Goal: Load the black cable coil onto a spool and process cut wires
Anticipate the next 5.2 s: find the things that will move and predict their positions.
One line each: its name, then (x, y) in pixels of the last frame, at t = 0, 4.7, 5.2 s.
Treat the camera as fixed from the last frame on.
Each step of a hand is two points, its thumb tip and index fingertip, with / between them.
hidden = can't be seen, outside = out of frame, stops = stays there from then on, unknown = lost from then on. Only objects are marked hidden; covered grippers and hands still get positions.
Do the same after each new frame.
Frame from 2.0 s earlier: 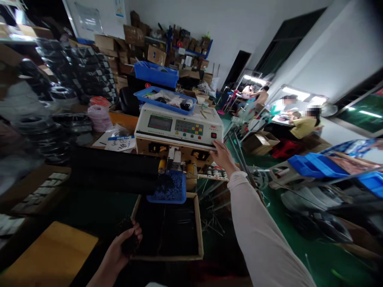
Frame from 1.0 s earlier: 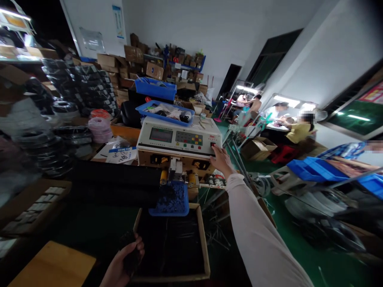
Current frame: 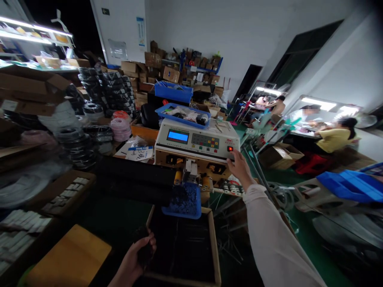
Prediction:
bundle of black cut wires: (144, 248) (146, 252) (148, 207)
left hand: (150, 238)/(148, 233) (154, 244)/(154, 239) (153, 203)/(156, 202)

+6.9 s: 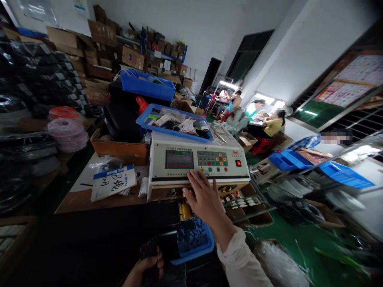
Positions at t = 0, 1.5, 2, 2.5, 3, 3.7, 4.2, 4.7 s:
bundle of black cut wires: (150, 261) (140, 276) (137, 276) (136, 277) (132, 277) outside outside outside
left hand: (157, 257)/(157, 250) (149, 270)/(149, 259) (145, 268)/(146, 258) (144, 268)/(145, 258) (139, 273)/(141, 262) outside outside unknown
right hand: (185, 189)/(186, 173) (234, 179)/(237, 167) (236, 173)/(239, 163) (235, 174)/(238, 163) (230, 210)/(227, 197) outside outside (242, 192)/(240, 174)

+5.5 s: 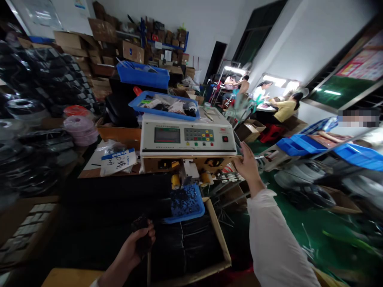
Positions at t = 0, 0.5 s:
bundle of black cut wires: (142, 237) (214, 285)
left hand: (149, 230)/(148, 224) (218, 273)/(209, 260)
right hand: (235, 158)/(238, 144) (255, 254)/(247, 245)

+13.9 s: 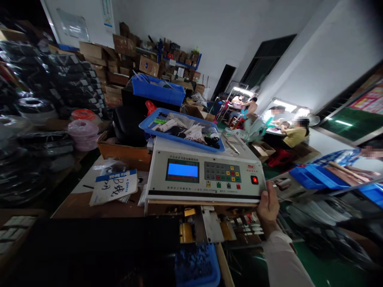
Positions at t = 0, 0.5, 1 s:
right hand: (264, 193)/(268, 182) (263, 193)/(267, 180) (271, 203)/(279, 191)

